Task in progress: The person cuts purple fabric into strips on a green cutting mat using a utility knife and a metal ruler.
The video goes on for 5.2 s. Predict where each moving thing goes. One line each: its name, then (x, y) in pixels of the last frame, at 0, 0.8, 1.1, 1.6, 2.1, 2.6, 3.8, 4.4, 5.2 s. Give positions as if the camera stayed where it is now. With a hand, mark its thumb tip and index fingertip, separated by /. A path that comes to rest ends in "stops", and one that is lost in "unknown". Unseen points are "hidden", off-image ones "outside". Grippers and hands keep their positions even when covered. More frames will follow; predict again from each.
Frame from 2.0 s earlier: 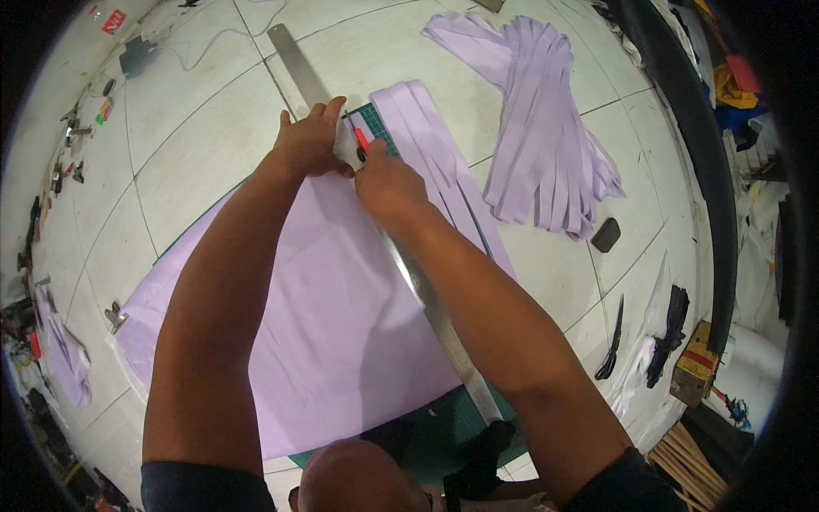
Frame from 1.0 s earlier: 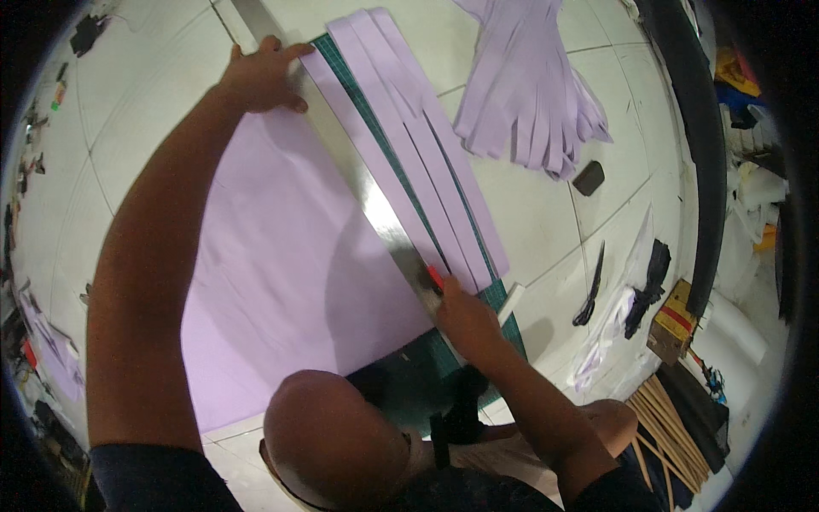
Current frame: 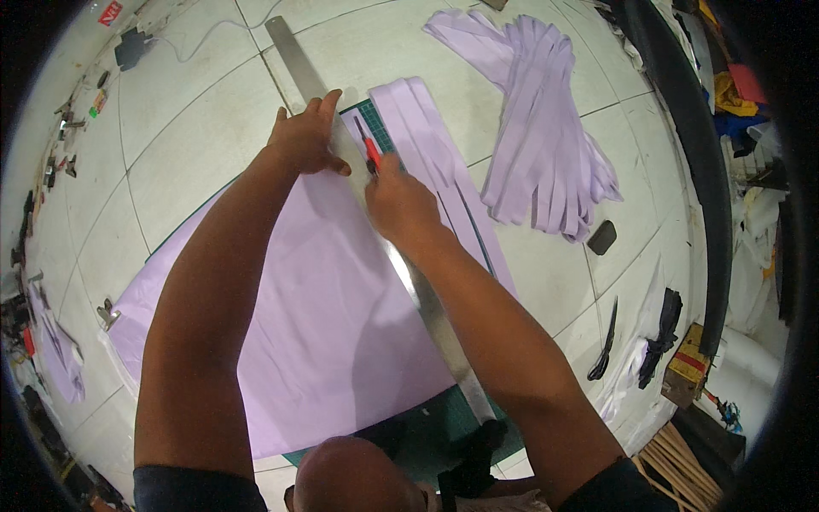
red utility knife: (371, 150) (371, 150) (434, 280) (514, 410) (365, 141) (353, 131) (516, 381) (490, 394) (479, 380)
long metal ruler: (372, 218) (379, 215) (387, 226) (385, 224) (379, 221) (380, 215) (377, 227) (377, 232) (380, 226)
left hand: (342, 174)/(336, 92) (341, 173)/(355, 113) (336, 167)/(356, 111) (331, 165)/(350, 102) (343, 171)/(337, 91) (341, 170)/(353, 109) (343, 132)/(330, 90) (366, 103)/(349, 96) (336, 156)/(327, 138)
right hand: (383, 186)/(392, 180) (379, 182)/(385, 175) (446, 312)/(452, 296) (516, 422)/(523, 413) (369, 176)/(384, 167) (362, 157)/(371, 151) (499, 395)/(508, 388) (475, 405)/(482, 400) (460, 400)/(482, 389)

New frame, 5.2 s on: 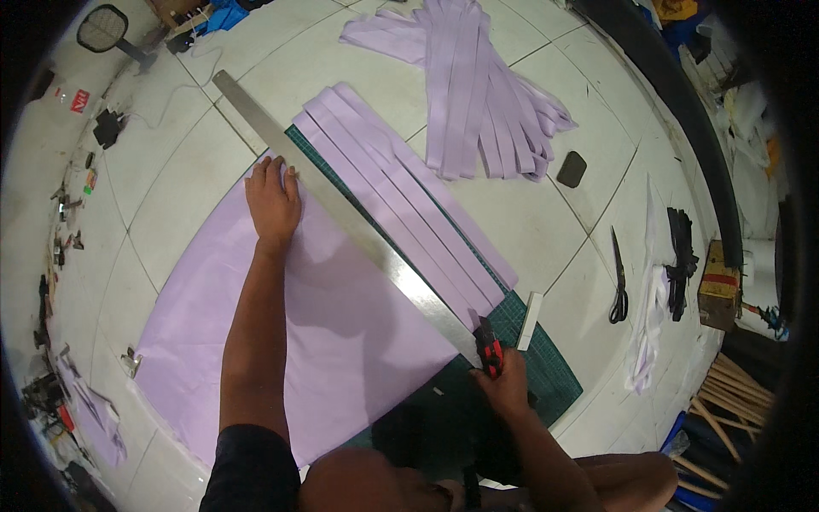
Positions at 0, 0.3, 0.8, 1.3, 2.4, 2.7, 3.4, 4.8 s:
red utility knife: (489, 349) (485, 367) (484, 373) (482, 369) (537, 323) (546, 302) (528, 305) (526, 305)
long metal ruler: (351, 224) (347, 223) (340, 229) (343, 228) (352, 242) (351, 244) (349, 254) (349, 257)
small white measuring strip: (530, 321) (530, 321) (530, 321) (530, 321) (528, 317) (528, 321) (486, 326) (485, 325)
left hand: (289, 170)/(279, 158) (285, 172)/(275, 158) (284, 173)/(273, 160) (288, 173)/(279, 160) (288, 176)/(273, 162) (289, 171)/(274, 156) (286, 173)/(269, 157) (298, 207)/(265, 157)
right hand: (475, 374)/(494, 358) (470, 380)/(488, 360) (468, 388)/(488, 364) (466, 388)/(486, 366) (512, 332)/(526, 328) (529, 308)/(544, 294) (501, 312)/(512, 303) (498, 311)/(509, 302)

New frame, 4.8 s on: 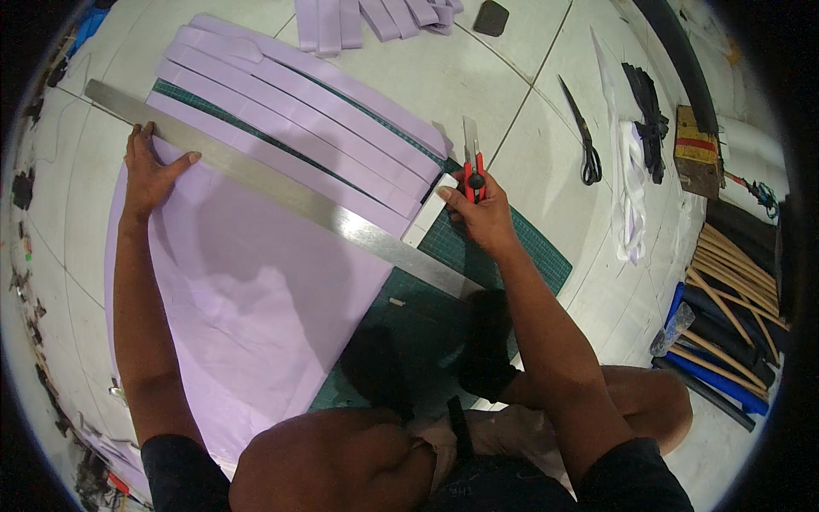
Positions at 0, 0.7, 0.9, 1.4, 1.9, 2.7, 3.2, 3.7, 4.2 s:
red utility knife: (475, 177) (481, 172) (486, 119) (222, 16) (210, 25) (215, 27) (210, 28) (350, 5) (490, 171)
long metal ruler: (280, 188) (266, 187) (248, 165) (204, 145) (189, 138) (191, 137) (193, 137) (223, 152) (266, 176)
small white measuring strip: (429, 211) (435, 212) (435, 175) (172, 74) (168, 81) (168, 79) (161, 79) (253, 64) (435, 210)
left hand: (190, 155)/(146, 124) (179, 146)/(150, 128) (167, 130)/(155, 125) (167, 137)/(156, 128) (171, 139)/(160, 128) (173, 140)/(162, 129) (174, 139)/(163, 129) (168, 137)/(160, 127) (165, 130)/(153, 127)
right hand: (441, 191)/(454, 178) (453, 181)/(462, 175) (441, 136)/(449, 131) (197, 43)/(211, 36) (194, 48)/(204, 42) (194, 51)/(208, 43) (192, 49)/(202, 46) (308, 26)/(324, 24) (459, 184)/(466, 179)

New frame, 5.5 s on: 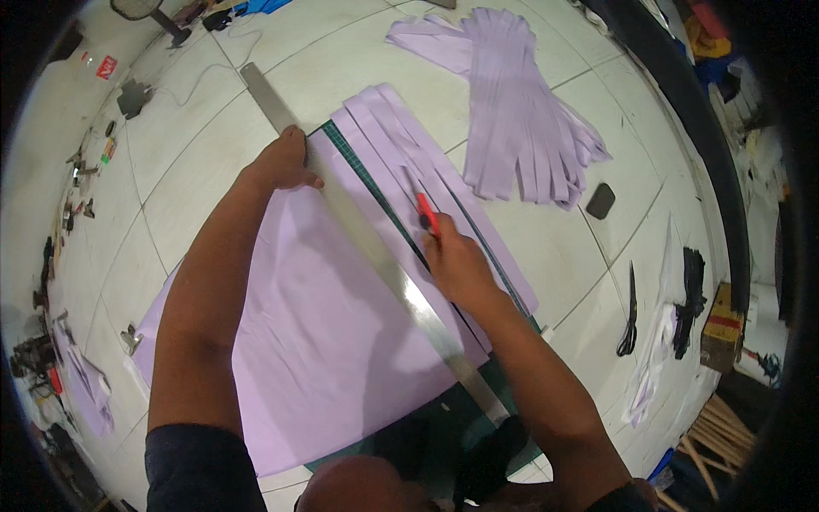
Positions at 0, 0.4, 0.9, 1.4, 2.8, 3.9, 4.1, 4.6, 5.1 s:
red utility knife: (426, 212) (338, 166) (327, 158) (390, 246) (329, 154) (501, 394) (508, 400) (370, 183) (325, 154)
long metal ruler: (358, 233) (352, 226) (352, 224) (357, 224) (354, 224) (378, 245) (378, 245) (357, 213) (354, 223)
left hand: (317, 185)/(300, 140) (320, 190)/(300, 128) (319, 192)/(318, 129) (318, 189)/(323, 135) (323, 191)/(309, 123) (312, 180)/(310, 163) (316, 187)/(325, 140) (325, 190)/(310, 119) (321, 189)/(315, 123)
right hand: (430, 240)/(439, 229) (352, 195)/(358, 183) (337, 181)/(343, 172) (405, 275)/(414, 264) (341, 183)/(348, 174) (506, 411)/(512, 401) (521, 420)/(526, 411) (378, 213)/(389, 204) (336, 179)/(344, 169)

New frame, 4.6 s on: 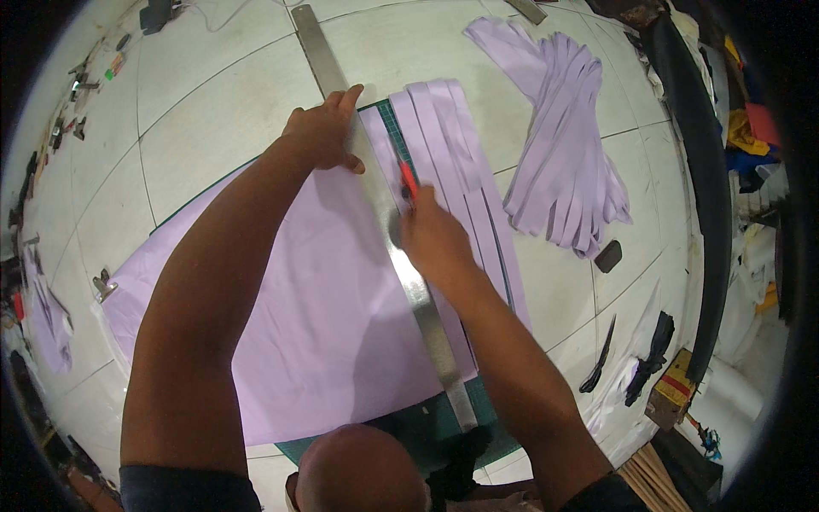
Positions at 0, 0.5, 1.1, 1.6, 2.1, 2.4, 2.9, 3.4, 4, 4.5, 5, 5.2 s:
red utility knife: (409, 180) (369, 135) (420, 255) (482, 426) (394, 167) (371, 138) (373, 136) (460, 371) (475, 338) (430, 263) (509, 327) (518, 337)
long metal ruler: (383, 205) (377, 214) (388, 223) (389, 241) (378, 214) (377, 218) (385, 217) (392, 244) (386, 233) (382, 217) (395, 255) (395, 255)
purple fabric strip: (394, 177) (394, 177) (394, 177) (394, 177) (394, 177) (394, 177) (394, 177) (394, 177) (394, 177) (394, 177) (413, 237) (419, 238)
left hand: (354, 171)/(358, 89) (350, 168)/(363, 95) (349, 164)/(369, 110) (345, 166)/(364, 109) (352, 170)/(352, 87) (352, 169)/(356, 89) (348, 167)/(367, 111) (341, 157)/(364, 104) (339, 167)/(350, 105) (346, 168)/(354, 108) (367, 119)/(355, 103) (374, 109)/(366, 98)
right hand: (410, 216)/(423, 208) (374, 167)/(383, 157) (430, 292)/(438, 278) (488, 444)/(495, 436) (398, 201)/(412, 198) (373, 169)/(386, 163) (383, 172)/(390, 165) (466, 391)/(472, 383) (471, 361)/(485, 350) (422, 286)/(433, 278) (495, 342)/(503, 334) (504, 351)/(511, 344)

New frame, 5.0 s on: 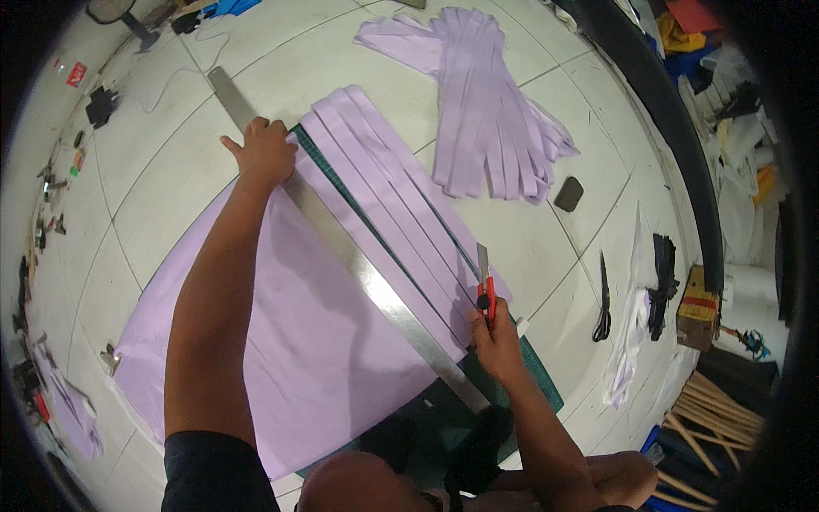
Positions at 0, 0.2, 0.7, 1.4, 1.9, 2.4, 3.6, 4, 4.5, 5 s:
red utility knife: (486, 296) (501, 304) (564, 251) (581, 224) (598, 245) (586, 215) (556, 334) (468, 369) (465, 378) (452, 388)
long metal ruler: (343, 246) (343, 246) (343, 246) (343, 246) (343, 246) (343, 246) (343, 246) (343, 239) (342, 243) (327, 242)
purple fabric strip: (361, 237) (368, 237) (375, 246) stops
left hand: (292, 147)/(280, 137) (296, 136)/(287, 130) (286, 158)/(267, 135) (314, 307)/(288, 276) (308, 307)/(280, 271) (301, 320)/(277, 268) (287, 230)/(272, 212) (274, 198)/(257, 172) (271, 200)/(258, 178) (278, 200)/(262, 172)
right hand: (475, 315)/(483, 306) (490, 322)/(498, 314) (561, 261)/(573, 243) (576, 240)/(574, 220) (595, 256)/(591, 248) (589, 221)/(582, 220) (546, 353)/(559, 334) (452, 389)/(479, 371) (446, 394)/(469, 373) (438, 400)/(458, 384)

